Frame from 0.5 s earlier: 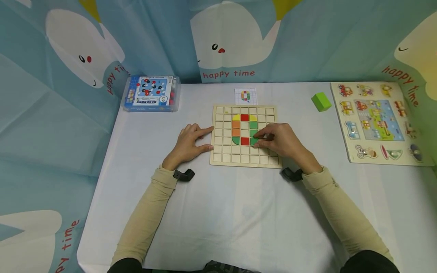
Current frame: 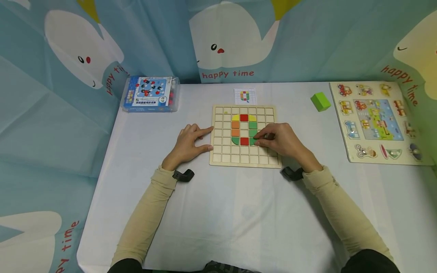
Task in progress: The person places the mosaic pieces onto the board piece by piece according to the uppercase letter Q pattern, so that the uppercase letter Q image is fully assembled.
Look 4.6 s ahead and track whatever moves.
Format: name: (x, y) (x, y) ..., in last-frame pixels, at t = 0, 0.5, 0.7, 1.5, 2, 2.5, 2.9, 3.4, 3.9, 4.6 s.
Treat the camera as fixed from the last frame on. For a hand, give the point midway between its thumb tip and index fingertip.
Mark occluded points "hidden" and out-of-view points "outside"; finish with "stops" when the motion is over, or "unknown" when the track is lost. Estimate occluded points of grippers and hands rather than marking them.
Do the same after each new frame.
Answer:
small blue mosaic piece: hidden (301, 161) (301, 161) (302, 159) (300, 158) (297, 157) (284, 152) (266, 150) (255, 150) hidden
right hand: (264, 142) (277, 142) (294, 145) (313, 165) (311, 161) (309, 160) (297, 156) (278, 154) (266, 153) unknown

